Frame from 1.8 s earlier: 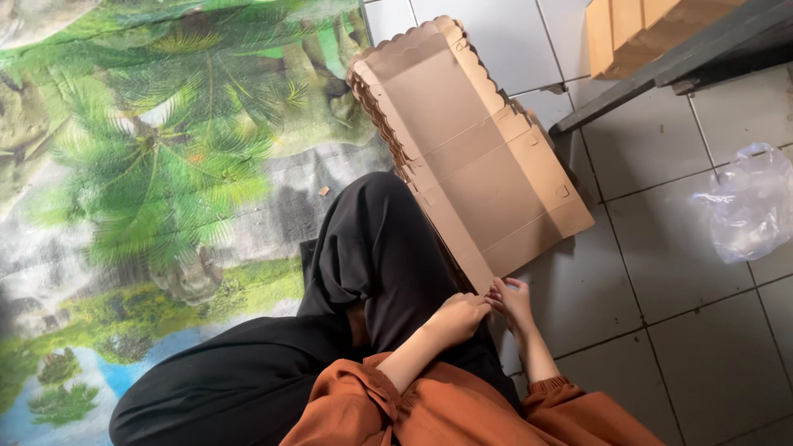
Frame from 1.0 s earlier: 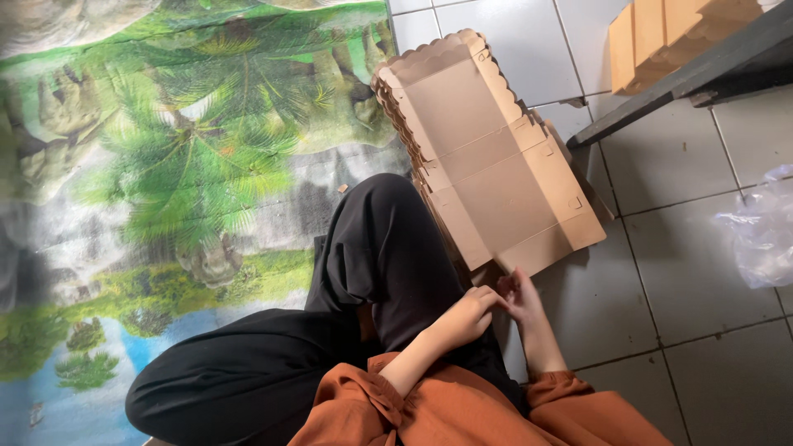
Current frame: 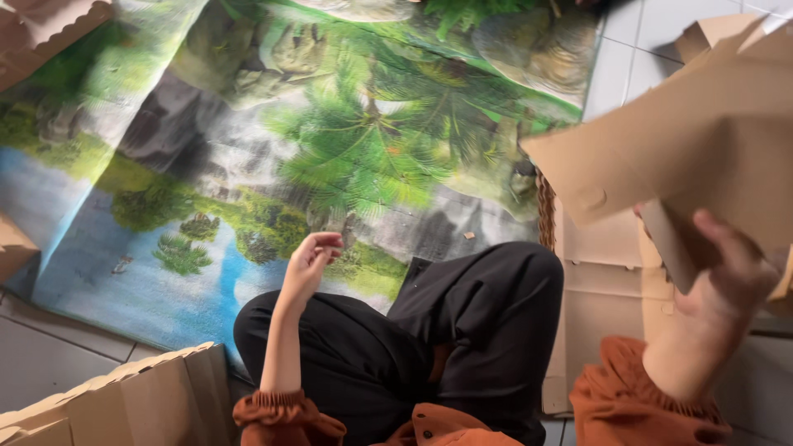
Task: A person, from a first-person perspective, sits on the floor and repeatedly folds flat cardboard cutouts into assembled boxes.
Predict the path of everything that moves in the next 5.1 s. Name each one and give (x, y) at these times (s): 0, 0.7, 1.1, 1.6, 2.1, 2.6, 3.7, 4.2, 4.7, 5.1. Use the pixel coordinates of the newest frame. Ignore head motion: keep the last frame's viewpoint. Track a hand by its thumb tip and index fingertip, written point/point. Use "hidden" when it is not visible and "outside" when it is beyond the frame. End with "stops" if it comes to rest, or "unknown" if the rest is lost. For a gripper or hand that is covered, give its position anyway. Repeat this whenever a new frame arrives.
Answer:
brown scalloped cardboard box cutout: (682, 149) (368, 146) (364, 145) (361, 135) (365, 136) stops
left hand: (329, 248)/(340, 238) (314, 225)/(316, 222) (326, 253)/(327, 252) (375, 255)/(378, 227) (375, 253)/(387, 233) (374, 237)/(375, 222) (359, 243)/(363, 212) (358, 241)/(359, 207) (358, 237)/(359, 206) (367, 230)/(373, 209)
right hand: (646, 242)/(700, 220) (380, 229)/(386, 234) (366, 261)/(365, 268) (394, 245)/(392, 220) (400, 261)/(388, 231) (400, 271)/(381, 239) (391, 241)/(371, 222) (403, 261)/(382, 236) (431, 231)/(404, 217) (470, 198)/(475, 179)

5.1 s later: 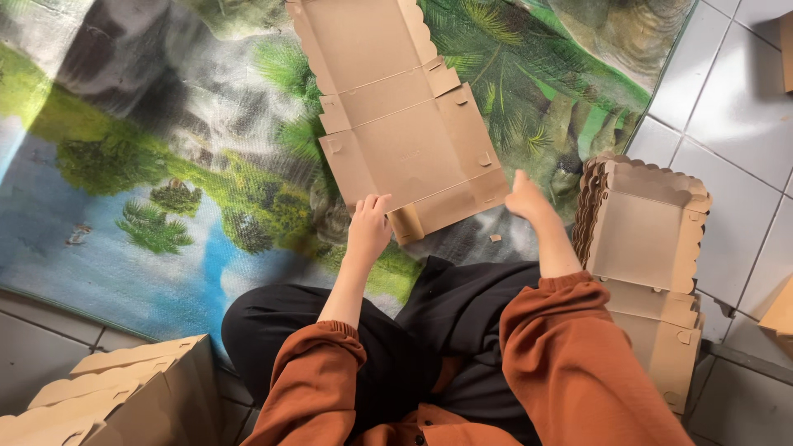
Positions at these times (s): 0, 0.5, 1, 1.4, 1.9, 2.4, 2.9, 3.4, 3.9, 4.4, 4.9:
brown scalloped cardboard box cutout: (390, 109) (385, 114) (387, 116) (387, 113) (388, 114) (388, 114) (388, 115) (390, 114) (390, 112) (392, 113) (377, 135)
left hand: (379, 222)/(388, 198) (388, 221)/(390, 198) (408, 231)/(424, 217) (435, 247)/(442, 220) (434, 247)/(440, 225) (434, 248)/(442, 225) (432, 247)/(440, 224) (427, 238)/(432, 212) (405, 261)/(386, 211) (395, 222)/(395, 208) (404, 235)/(395, 223)
right hand: (507, 204)/(515, 178) (490, 205)/(494, 191) (460, 246)/(441, 223) (448, 213)/(441, 211) (454, 193)/(466, 204) (455, 193)/(467, 201) (457, 211)/(469, 213) (450, 219)/(466, 213) (425, 240)/(418, 197) (455, 218)/(447, 192) (443, 216)/(436, 204)

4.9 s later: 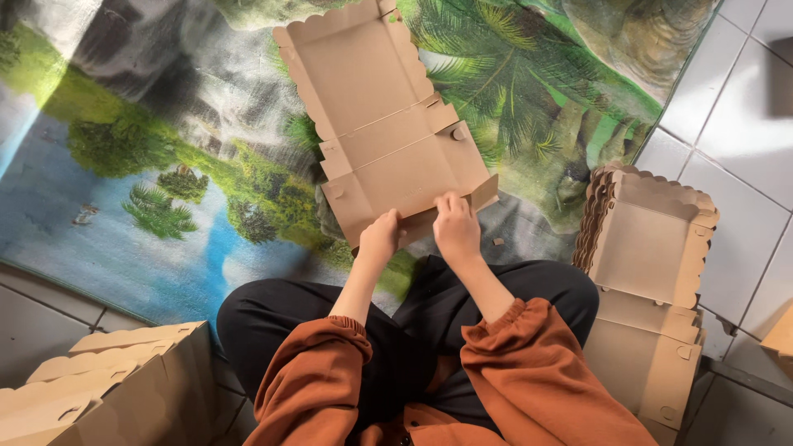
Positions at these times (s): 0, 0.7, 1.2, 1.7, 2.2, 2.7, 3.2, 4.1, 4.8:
brown scalloped cardboard box cutout: (384, 134) (382, 135) (381, 142) (381, 147) (384, 145) (381, 151) (380, 151) (391, 165) (373, 195)
left hand: (405, 235)/(397, 222) (407, 247)/(415, 218) (405, 259)/(408, 228) (398, 264)/(395, 234) (390, 275)/(395, 233) (354, 244)/(357, 216) (357, 256)/(355, 251) (338, 262)/(329, 253) (393, 253)/(404, 248)
right hand: (445, 217)/(438, 205) (435, 250)/(421, 207) (431, 264)/(410, 226) (425, 263)/(395, 233) (455, 250)/(451, 212) (452, 254)/(449, 220) (401, 273)/(399, 269) (486, 230)/(490, 207) (420, 280)/(419, 266)

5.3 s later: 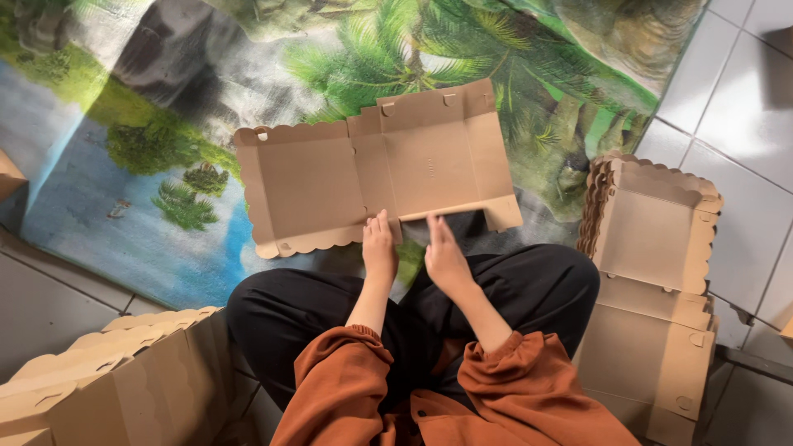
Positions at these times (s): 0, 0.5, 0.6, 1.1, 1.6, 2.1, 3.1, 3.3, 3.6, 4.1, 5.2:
brown scalloped cardboard box cutout: (374, 171) (376, 169) (376, 168) (376, 169) (377, 170) (376, 169) (379, 165) (381, 165) (381, 169) (407, 168) (405, 167)
left hand: (382, 239)/(382, 212) (396, 227)/(406, 209) (398, 227)/(411, 211) (403, 230)/(415, 208) (403, 235)/(415, 208) (400, 232)/(416, 208) (408, 250)/(414, 211) (403, 234)/(409, 225) (353, 225)/(355, 222) (382, 233)/(383, 229) (382, 245)/(387, 228)
right hand: (433, 249)/(430, 214) (431, 245)/(424, 199) (432, 243)/(424, 199) (452, 230)/(457, 192) (467, 215)/(479, 183) (442, 222)/(439, 195) (414, 208)/(419, 182) (434, 216)/(423, 183) (435, 216)/(423, 180) (459, 215)/(438, 188) (422, 274)/(420, 268)

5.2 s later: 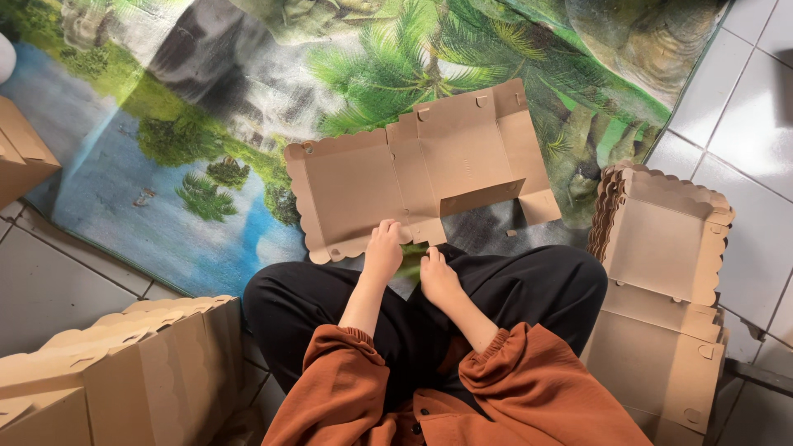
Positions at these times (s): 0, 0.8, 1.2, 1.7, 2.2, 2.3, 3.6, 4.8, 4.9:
brown scalloped cardboard box cutout: (416, 171) (411, 165) (412, 164) (413, 163) (416, 163) (421, 159) (459, 154) stops
left hand: (391, 246)/(396, 229) (392, 246)/(400, 220) (391, 244)/(403, 224) (400, 236)/(411, 213) (397, 250)/(415, 215) (396, 245)/(411, 213) (383, 241)/(384, 222) (389, 255)/(389, 225) (388, 260)/(383, 226)
right hand: (429, 275)/(428, 270) (432, 257)/(426, 241) (433, 242)/(416, 211) (437, 240)/(423, 207) (436, 230)/(425, 206) (443, 229)/(430, 202) (417, 255)/(393, 222) (431, 244)/(425, 212) (423, 247)/(414, 215)

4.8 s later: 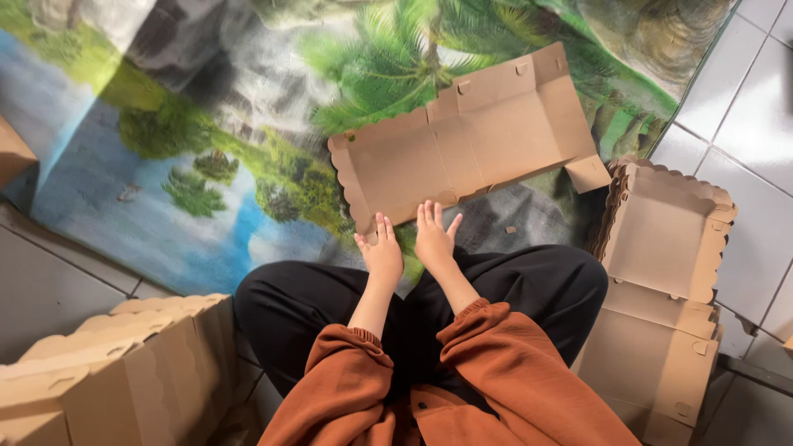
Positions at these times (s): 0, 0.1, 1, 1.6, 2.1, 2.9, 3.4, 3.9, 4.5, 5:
brown scalloped cardboard box cutout: (458, 150) (458, 150) (456, 146) (458, 147) (441, 142) (399, 113) (398, 111) (394, 108) (392, 119) (399, 133)
left hand: (386, 251)/(385, 219) (385, 256)/(379, 220) (374, 266)/(373, 227) (381, 237)/(375, 221) (401, 250)/(404, 252) (408, 247)/(415, 228) (409, 246)/(418, 227) (409, 250)/(422, 225) (402, 265)/(423, 231) (388, 257)/(391, 238)
right hand: (428, 240)/(422, 206) (420, 242)/(411, 209) (411, 246)/(386, 215) (448, 227)/(439, 211) (415, 232)/(439, 211) (444, 239)/(438, 223) (441, 256)/(427, 227) (430, 247)/(427, 222) (438, 259)/(424, 241) (419, 256)/(415, 223)

